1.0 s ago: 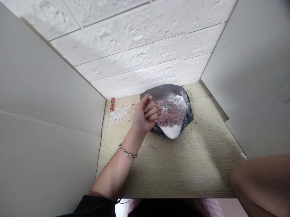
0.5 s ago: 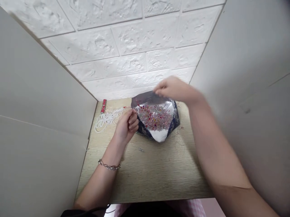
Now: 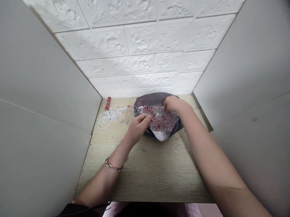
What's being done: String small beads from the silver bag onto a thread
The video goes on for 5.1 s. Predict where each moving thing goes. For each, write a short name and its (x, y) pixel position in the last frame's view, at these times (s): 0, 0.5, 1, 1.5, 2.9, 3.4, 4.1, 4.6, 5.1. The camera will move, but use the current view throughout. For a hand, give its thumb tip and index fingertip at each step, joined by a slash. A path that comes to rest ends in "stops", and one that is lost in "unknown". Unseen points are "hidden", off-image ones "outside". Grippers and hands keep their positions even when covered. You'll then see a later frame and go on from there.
right hand: (169, 110)/(164, 109) (167, 110)/(165, 109) (166, 111)/(165, 107) (165, 112)/(166, 109) (171, 108)/(167, 108) (149, 108)/(149, 108) (168, 110)/(164, 109) (142, 121)/(140, 121) (157, 113)/(152, 115)

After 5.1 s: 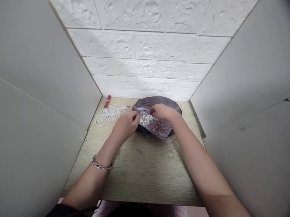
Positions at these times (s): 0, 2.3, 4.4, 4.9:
right hand: (155, 116)/(150, 117) (164, 121)/(164, 121) unknown

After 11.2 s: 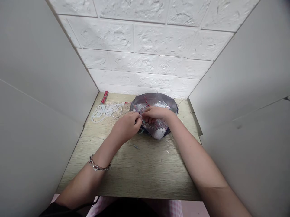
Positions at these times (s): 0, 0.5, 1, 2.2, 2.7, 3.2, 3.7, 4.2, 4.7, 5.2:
right hand: (141, 116)/(144, 120) (145, 119)/(152, 125) (158, 112)/(159, 114) (158, 112)/(159, 117) (161, 112)/(159, 113) (160, 117)/(157, 117) (160, 114)/(158, 114) (161, 116)/(160, 114) (165, 113)/(160, 114) (163, 114)/(158, 115)

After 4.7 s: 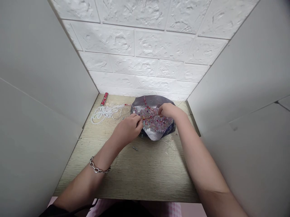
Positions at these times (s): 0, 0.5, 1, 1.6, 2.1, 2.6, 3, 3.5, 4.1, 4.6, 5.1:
small bead: hidden hidden hidden hidden hidden hidden (163, 107) (154, 116) (150, 118) stops
left hand: (142, 122)/(139, 127) (142, 121)/(139, 127) (142, 122)/(139, 127) (142, 121)/(140, 127) (142, 122)/(140, 127) (143, 117)/(142, 122) (145, 118)/(144, 123) (149, 120)/(151, 123) stops
right hand: (164, 115)/(159, 115) (162, 116)/(157, 117) (164, 115)/(159, 115) (162, 116)/(157, 115) (160, 116)/(157, 117) (162, 107)/(159, 108) (163, 102)/(163, 104) (154, 115)/(155, 116) (151, 118)/(151, 118) (149, 119)/(150, 119) (149, 120)/(149, 120)

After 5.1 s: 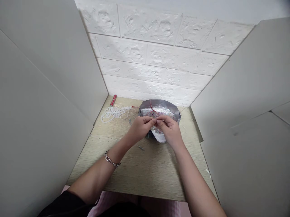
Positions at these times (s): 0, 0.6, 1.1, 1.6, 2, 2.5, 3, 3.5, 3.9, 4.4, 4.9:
left hand: (158, 120)/(159, 124) (156, 120)/(154, 126) (158, 119)/(157, 124) (156, 119)/(155, 124) (151, 119)/(149, 123) (152, 121)/(150, 125) (152, 121)/(151, 125) (154, 120)/(153, 124) (157, 118)/(159, 121) (157, 118)/(158, 122) (156, 118)/(155, 126)
right hand: (157, 121)/(156, 120) (158, 122)/(154, 124) (159, 117)/(156, 120) (169, 118)/(167, 118) (166, 111)/(164, 114) (170, 114)/(166, 115) (171, 119)/(168, 118) (168, 120)/(168, 120) (158, 113)/(159, 117) (157, 117)/(155, 117) (157, 118)/(155, 118)

